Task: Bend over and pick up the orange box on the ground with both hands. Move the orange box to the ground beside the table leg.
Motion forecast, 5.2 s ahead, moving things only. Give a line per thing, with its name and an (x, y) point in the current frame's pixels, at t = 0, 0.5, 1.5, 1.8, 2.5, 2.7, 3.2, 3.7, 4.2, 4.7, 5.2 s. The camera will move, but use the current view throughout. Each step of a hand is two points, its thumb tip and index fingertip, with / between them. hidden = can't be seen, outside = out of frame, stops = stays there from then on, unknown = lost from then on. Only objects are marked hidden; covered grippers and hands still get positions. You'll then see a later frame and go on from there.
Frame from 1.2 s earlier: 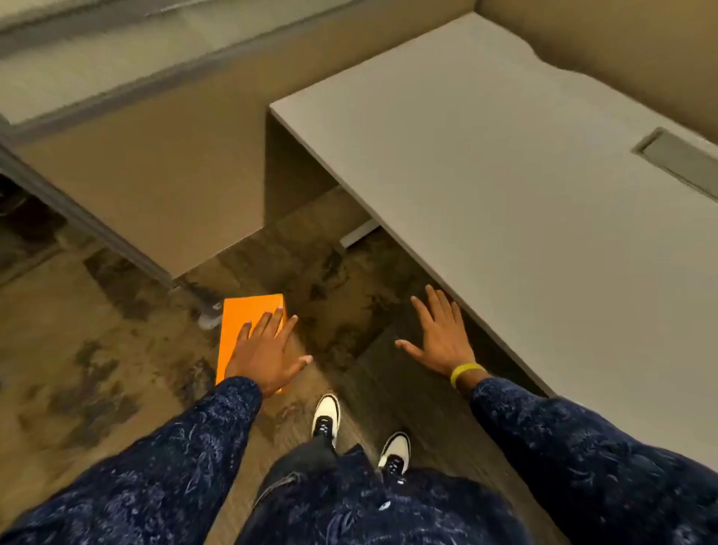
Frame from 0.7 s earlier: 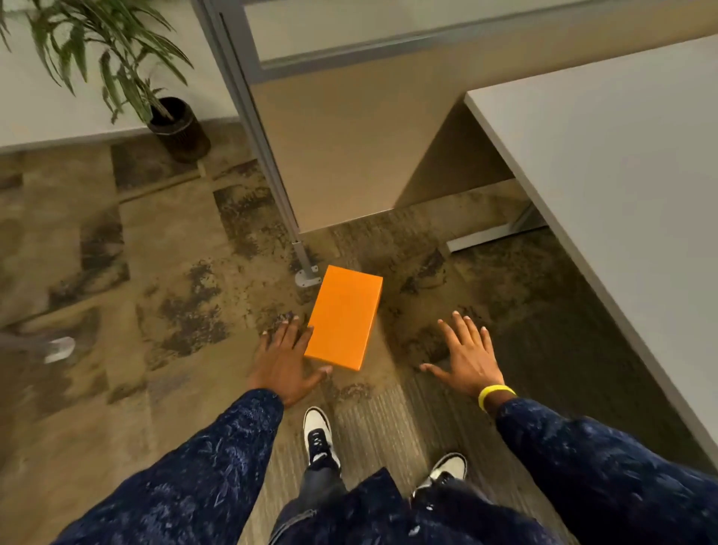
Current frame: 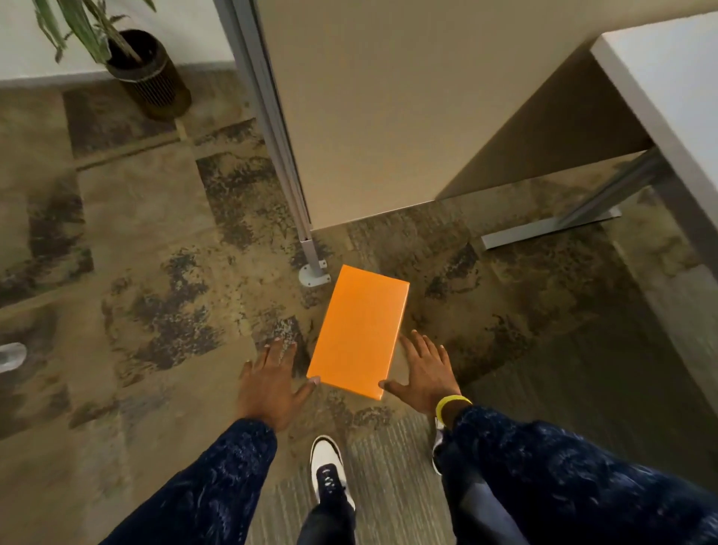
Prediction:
orange box: (359, 330) (359, 330) (361, 325) (382, 327) (489, 300) (506, 299) (522, 292) stops
left hand: (316, 373)/(292, 342) (339, 337)/(319, 322) (340, 352)/(331, 345) (361, 346)/(348, 336) (462, 312)/(455, 298) (479, 307)/(473, 292) (491, 301)/(485, 284) (488, 302)/(476, 277) (502, 310)/(497, 281) (499, 307)/(501, 280) (493, 311)/(488, 275)
right hand: (379, 377)/(401, 330) (383, 352)/(411, 336) (365, 365)/(384, 358) (381, 366)/(398, 363) (482, 336)/(491, 334) (501, 326)/(510, 329) (515, 320)/(521, 323) (516, 315)/(535, 326) (512, 326)/(540, 323) (509, 318)/(542, 318) (507, 319)/(541, 326)

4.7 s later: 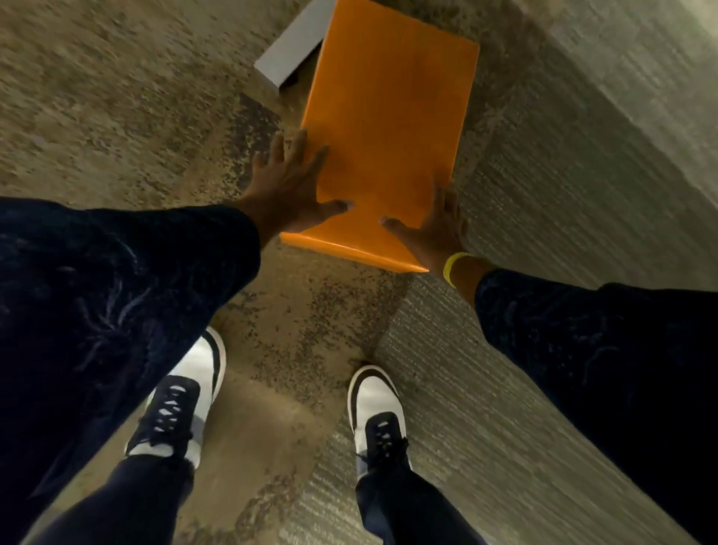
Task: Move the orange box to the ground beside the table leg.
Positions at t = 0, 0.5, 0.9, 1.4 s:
orange box: (384, 135) (381, 133) (396, 114) (396, 62)
left hand: (351, 207)/(326, 142) (345, 220)/(298, 145) (341, 183)/(316, 101) (341, 94)/(327, 21)
right hand: (381, 216)/(439, 176) (381, 219)/(445, 191) (386, 202)/(439, 189) (380, 110)/(442, 127)

